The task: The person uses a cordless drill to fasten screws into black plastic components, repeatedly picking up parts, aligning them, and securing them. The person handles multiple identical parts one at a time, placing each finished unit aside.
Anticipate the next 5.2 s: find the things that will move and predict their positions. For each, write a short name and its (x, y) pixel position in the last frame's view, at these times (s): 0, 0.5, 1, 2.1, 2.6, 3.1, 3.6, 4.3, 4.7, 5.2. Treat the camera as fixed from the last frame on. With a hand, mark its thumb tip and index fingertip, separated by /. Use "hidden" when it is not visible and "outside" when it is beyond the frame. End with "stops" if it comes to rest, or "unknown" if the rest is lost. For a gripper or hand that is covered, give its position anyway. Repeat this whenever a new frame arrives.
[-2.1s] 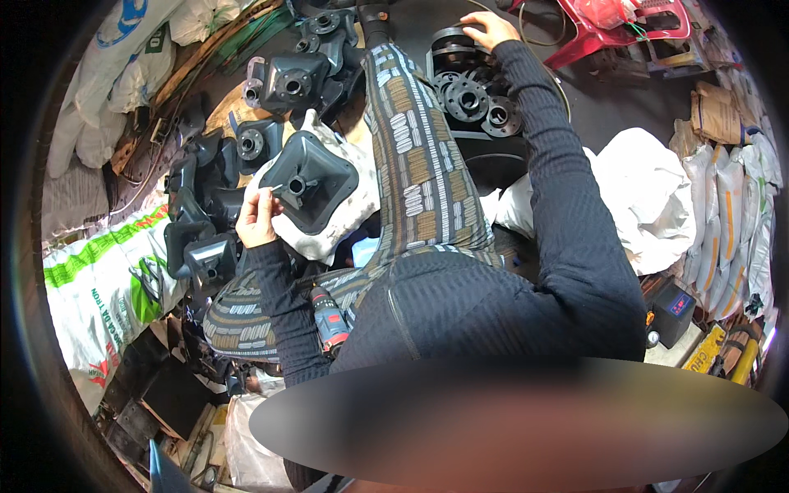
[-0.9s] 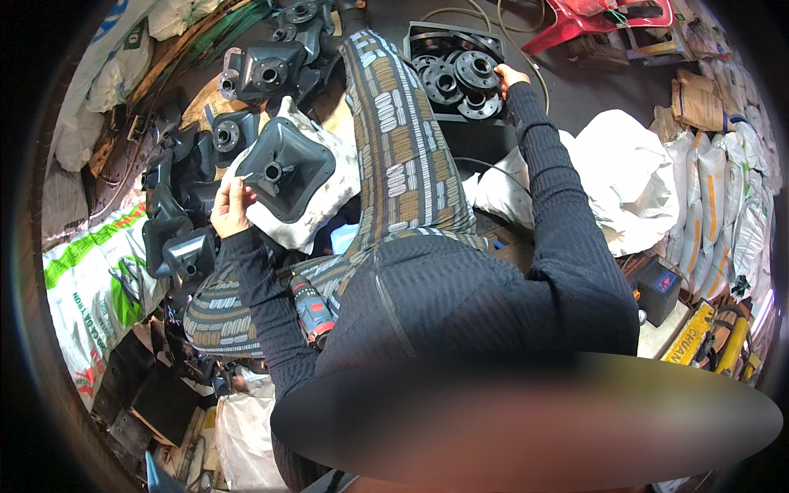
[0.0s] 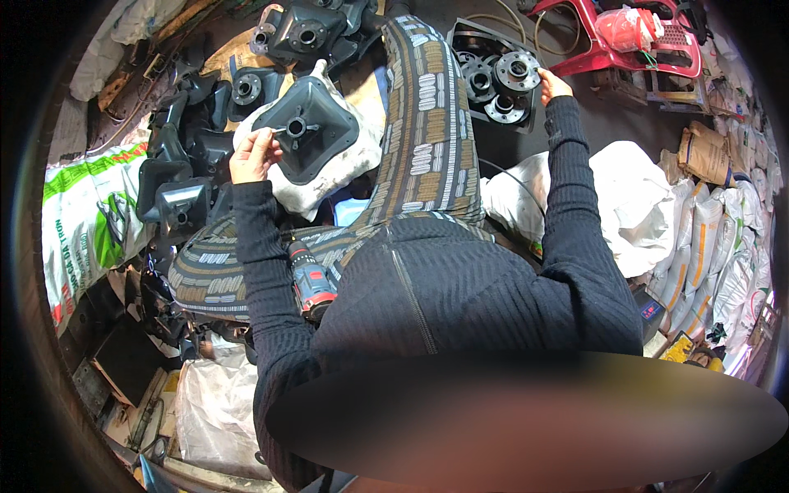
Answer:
black round flange with holes: (518, 70) (345, 123) (314, 182) (258, 137) (261, 138) (291, 137) (301, 129) (296, 135) stops
blue and red cordless drill: (311, 281) (311, 281) (311, 281) (311, 281) (311, 281) (311, 281) (311, 281) (237, 240) (221, 165) (226, 165)
left hand: (265, 133)/(269, 130) (310, 124)/(306, 119) (291, 176)/(285, 169) (245, 144)/(251, 138) (248, 140)/(254, 135) (263, 134)/(265, 129) (275, 133)/(274, 127) (265, 262)/(250, 248) (243, 189)/(239, 194) (246, 191)/(235, 186)
right hand: (538, 68)/(540, 77) (374, 92)/(372, 94) (324, 152)/(321, 150) (334, 86)/(327, 75) (332, 88)/(326, 79) (300, 122)/(307, 115) (306, 115)/(308, 106) (303, 119)/(305, 110) stops

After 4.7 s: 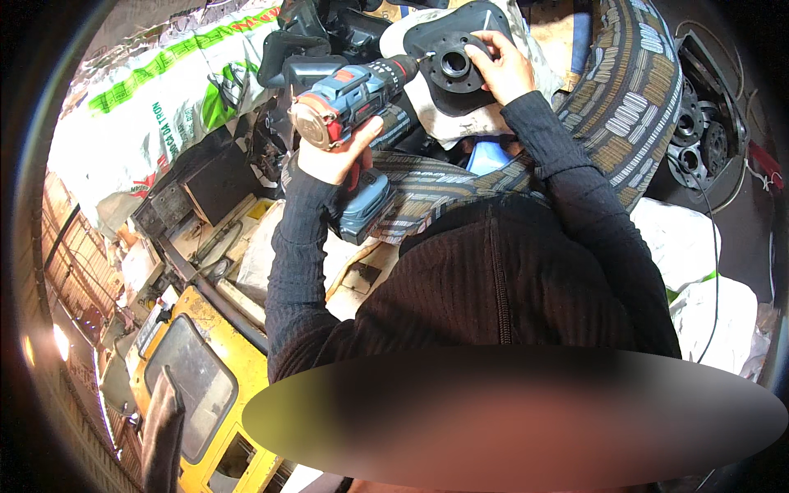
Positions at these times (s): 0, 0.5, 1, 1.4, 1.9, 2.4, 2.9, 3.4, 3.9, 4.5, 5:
black square plastic horn: (455, 59) (456, 59) (462, 56) (460, 50) (464, 57) (461, 80) (461, 80) (461, 80) (455, 64) (459, 52) (454, 67)
blue and red cordless drill: (348, 104) (355, 99) (362, 74) (371, 88) (366, 102) (413, 168) (432, 191) (425, 200) (378, 140) (388, 125) (394, 120)
left hand: (373, 125)/(369, 123) (378, 122)/(367, 109) (368, 114)/(356, 85) (363, 115)/(372, 91) (394, 134)/(380, 106) (433, 190)/(432, 164) (438, 209)/(421, 146) (427, 209)/(417, 158) (393, 166)/(388, 140) (383, 153)/(391, 112) (401, 152)/(392, 120)
right hand: (469, 51)/(474, 38) (468, 52)/(473, 41) (467, 54)/(472, 42) (465, 59)/(470, 48) (494, 49)/(496, 35) (499, 67)/(487, 36) (485, 73)/(477, 48) (471, 86)/(458, 78) (473, 54)/(484, 40) (470, 60)/(473, 52) (472, 55)/(476, 47)

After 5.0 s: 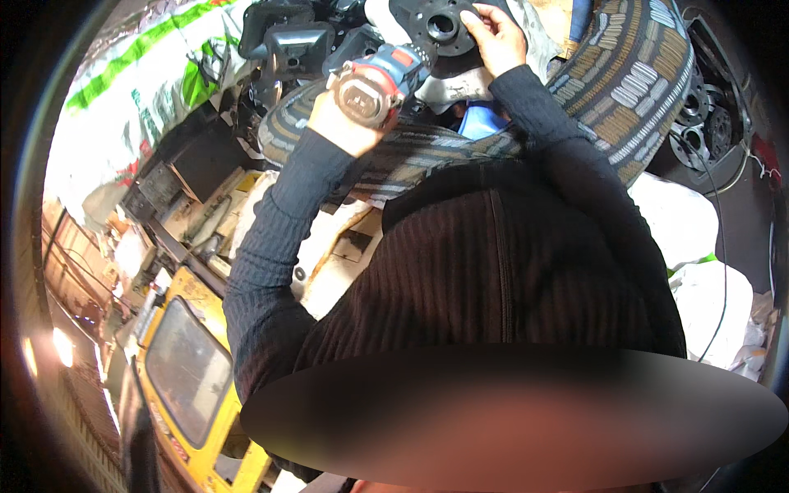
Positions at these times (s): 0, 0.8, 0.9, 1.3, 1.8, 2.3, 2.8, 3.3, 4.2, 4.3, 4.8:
black square plastic horn: (444, 27) (466, 30) (466, 30) (466, 30) (466, 30) (466, 30) (466, 30) (466, 30) (466, 30) (466, 30) (467, 21)
blue and red cordless drill: (380, 84) (423, 184) stops
handful of silver screws: hidden hidden hidden hidden hidden hidden (416, 167) (320, 199) (472, 85) (472, 87) (504, 77)
left hand: (388, 116)/(378, 83) (392, 190)/(390, 194) (417, 175)/(415, 174) (434, 158)/(411, 156) (437, 145)/(422, 145) (434, 149)/(428, 146) (416, 168)/(415, 162) (315, 201)/(316, 189) (466, 71)/(458, 51) (468, 70)/(458, 52) outside
right hand: (463, 17)/(469, 9) outside outside outside outside outside (267, 167)/(275, 174) (277, 164)/(287, 178) (462, 45)/(440, 49) (464, 47)/(442, 49) (507, 41)/(479, 39)

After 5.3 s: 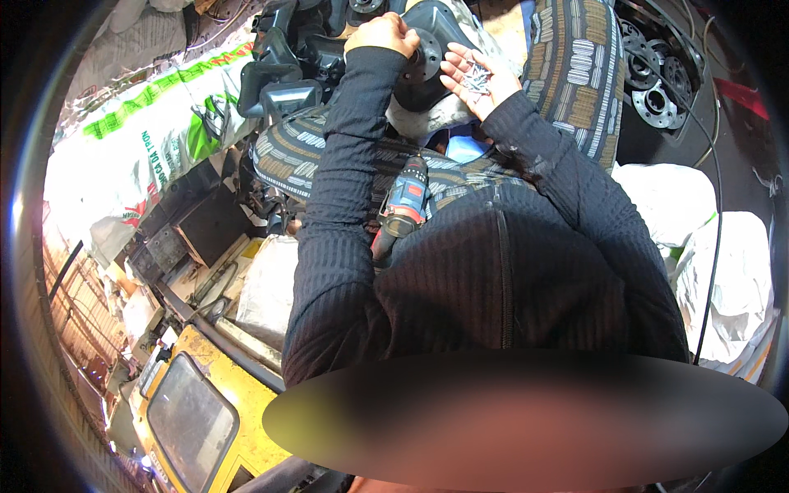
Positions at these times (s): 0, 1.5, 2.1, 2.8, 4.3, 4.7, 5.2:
black square plastic horn: (429, 55) (419, 58) (419, 58) (416, 56) (417, 55) (418, 48) (416, 44)
blue and red cordless drill: (406, 200) (406, 200) (359, 169) (350, 106) (356, 89) (376, 92) (374, 85)
left hand: (414, 35)/(398, 31) (420, 81)/(407, 65) (380, 195)/(367, 178) (381, 132)/(368, 123) (368, 118)/(360, 98) (375, 128)/(369, 94) (385, 97)/(371, 81)
right hand: (475, 51)/(452, 49) (468, 39)/(452, 38) (452, 20)/(442, 27) (426, 58)/(437, 51) (425, 51)/(431, 63) (424, 50)/(433, 65) (423, 50)/(434, 50)

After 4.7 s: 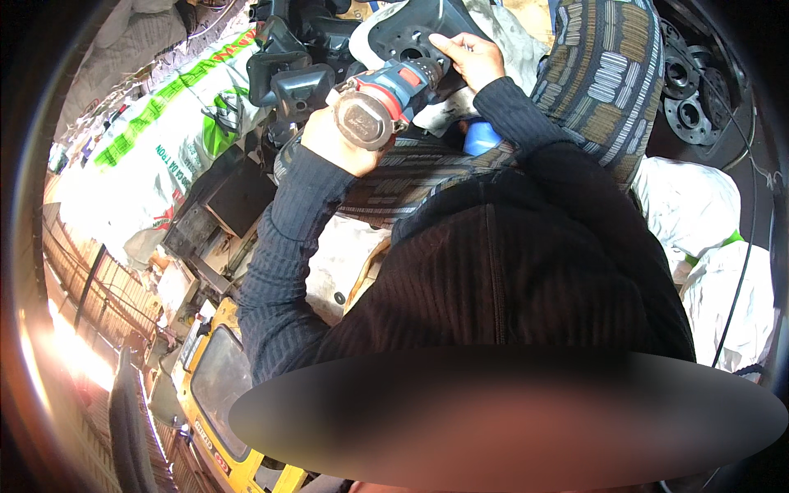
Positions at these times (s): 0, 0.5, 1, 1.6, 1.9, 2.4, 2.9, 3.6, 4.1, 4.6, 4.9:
black square plastic horn: (425, 43) (423, 38) (423, 47) (427, 46) (427, 44) (422, 39) (422, 38) outside outside outside outside
black round flange with holes: (417, 55) (414, 51) (418, 59) (419, 57) (418, 55) (419, 58) (418, 49) outside hidden hidden hidden
blue and red cordless drill: (382, 102) (379, 95) (340, 84) (348, 68) (348, 66) (365, 77) (352, 112) (417, 197) stops
left hand: (385, 139)/(376, 100) (391, 108)/(377, 86) (366, 113)/(342, 82) (364, 97)/(349, 71) (355, 95)/(341, 70) (358, 104)/(340, 66) (366, 153)/(346, 120) (342, 179)/(331, 151) (311, 1)/outside outside outside
right hand: (433, 41)/(445, 55) (431, 43)/(444, 38) (420, 38)/(416, 29) (426, 41)/(432, 28) (431, 48)/(442, 43) (428, 54)/(441, 57) (432, 37)/(444, 42) outside outside outside outside

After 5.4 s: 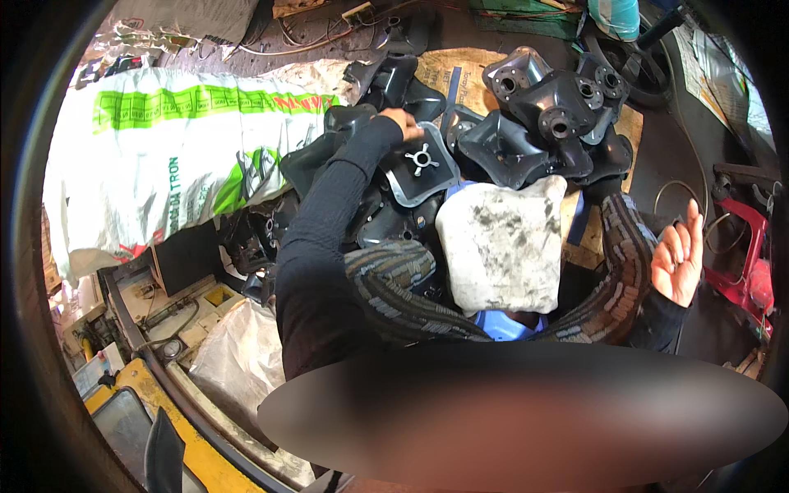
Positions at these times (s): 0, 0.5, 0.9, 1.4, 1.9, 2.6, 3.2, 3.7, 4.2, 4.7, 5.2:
blue and red cordless drill: (430, 362) (430, 362) (430, 362) (430, 362) (430, 362) (430, 362) (430, 362) (430, 362) (430, 362) (430, 362) (410, 371)
handful of silver screws: hidden hidden hidden hidden hidden hidden hidden hidden hidden (557, 281) (533, 301)
black square plastic horn: (401, 32) (408, 32) (414, 40) (424, 37) (507, 145) (510, 262) (502, 259) (502, 259) (505, 254) (508, 286) (508, 286)
black round flange with holes: hidden hidden hidden hidden hidden (674, 284) (669, 231) (594, 254) (505, 250) (505, 279) (505, 279)
left hand: (421, 134)/(414, 126) (406, 34)/(383, 20) (406, 33)/(381, 28) (415, 35)/(401, 25) (475, 132)/(463, 112) (497, 297)/(500, 277) (451, 299)/(451, 288) (459, 258)/(455, 239) (486, 239)/(484, 218) (401, 362)/(406, 348) (423, 392)/(415, 372)
right hand: (700, 221)/(688, 193) (716, 212)/(704, 183) (713, 212)/(700, 187) (712, 223)/(702, 199) (705, 228)/(703, 208) (716, 331)/(719, 332) (671, 240)/(679, 229) (616, 272)/(617, 249) (522, 243)/(523, 242) (559, 263)/(544, 248) (541, 282)/(526, 268)

